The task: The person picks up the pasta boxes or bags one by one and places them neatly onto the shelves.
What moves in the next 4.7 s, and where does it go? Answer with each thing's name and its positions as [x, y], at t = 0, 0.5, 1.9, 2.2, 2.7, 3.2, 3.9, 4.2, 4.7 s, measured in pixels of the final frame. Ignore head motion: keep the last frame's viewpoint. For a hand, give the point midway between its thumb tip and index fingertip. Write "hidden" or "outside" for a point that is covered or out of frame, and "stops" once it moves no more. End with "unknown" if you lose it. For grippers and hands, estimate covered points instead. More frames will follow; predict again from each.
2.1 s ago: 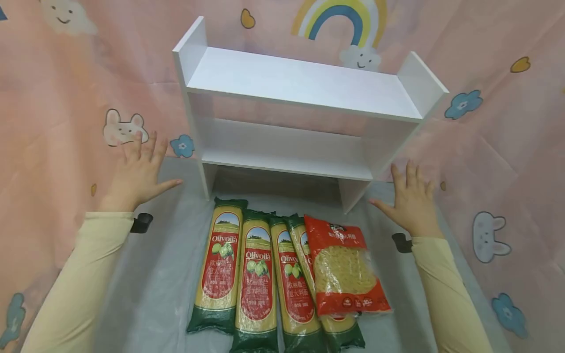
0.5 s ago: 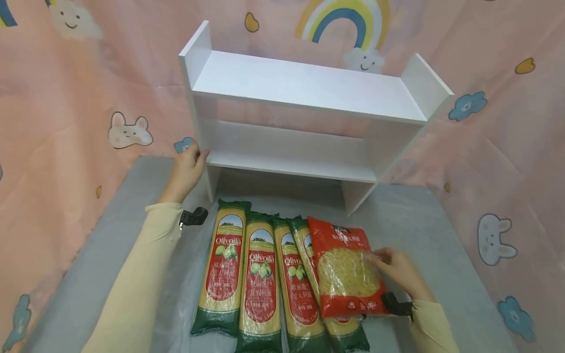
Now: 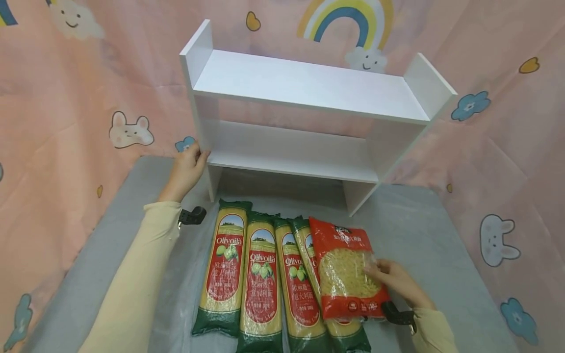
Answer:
right hand: [371, 267] [371, 270] [372, 261] [373, 259] [372, 258] [371, 256] [367, 252] stops

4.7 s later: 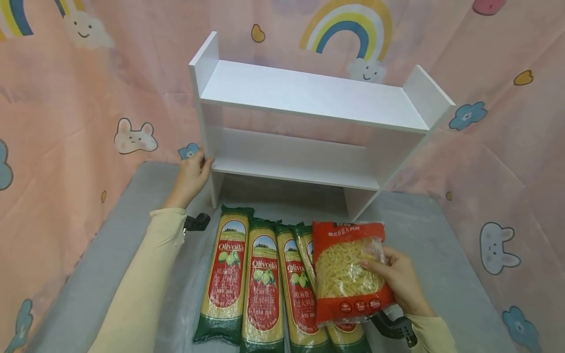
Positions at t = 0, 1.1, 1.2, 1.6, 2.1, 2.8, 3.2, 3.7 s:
red bag of fusilli pasta: [351, 272] [340, 250] [338, 248] [334, 241] [330, 236] [323, 215] [318, 205] [320, 186]
right hand: [367, 256] [358, 234] [357, 231] [355, 224] [353, 216] [348, 194] [346, 180] [351, 156]

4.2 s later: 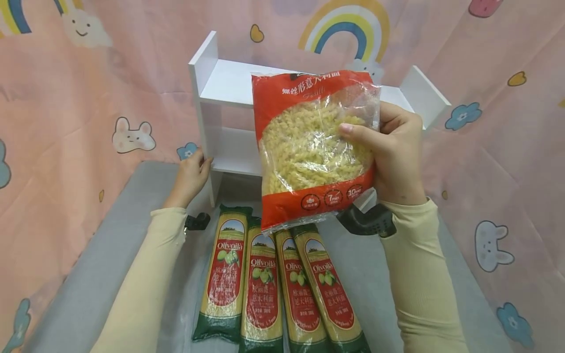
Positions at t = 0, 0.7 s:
left hand: [220, 160] [229, 176]

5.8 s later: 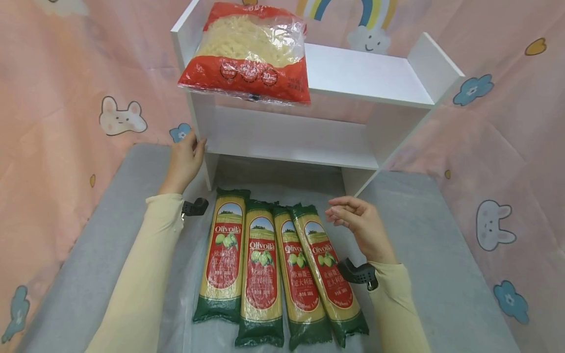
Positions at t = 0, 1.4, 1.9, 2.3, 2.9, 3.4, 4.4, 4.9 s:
right hand: [337, 205] [350, 254] [349, 262] [345, 269] [344, 272] [341, 276] [343, 274] [345, 274]

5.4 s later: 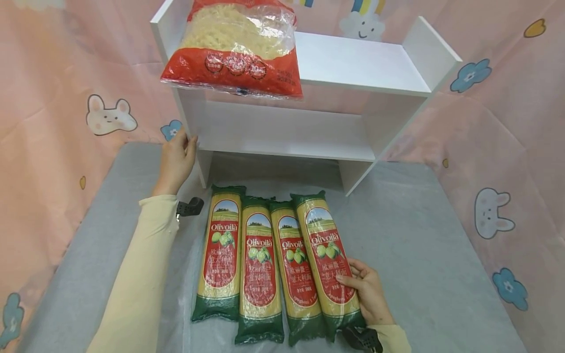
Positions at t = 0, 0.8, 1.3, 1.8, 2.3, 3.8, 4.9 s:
green Olivoila spaghetti pack: [328, 261] [334, 248] [334, 238] [338, 225] [343, 214] [363, 158] [355, 81]
right hand: [344, 265] [351, 255] [353, 247] [355, 236] [360, 227] [381, 176] [371, 85]

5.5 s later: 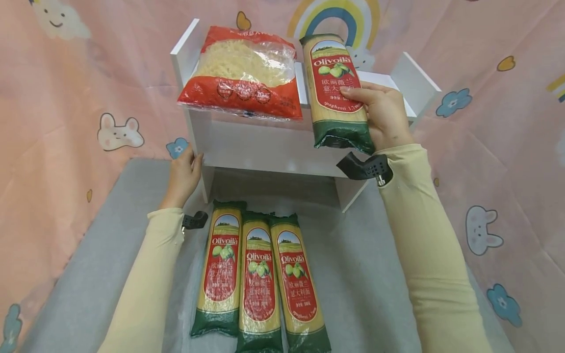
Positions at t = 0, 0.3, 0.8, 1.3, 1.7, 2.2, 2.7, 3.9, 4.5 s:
right hand: [352, 83] [350, 84] [352, 94] [355, 99] [361, 110] [359, 106] [363, 112] [352, 200] [341, 236]

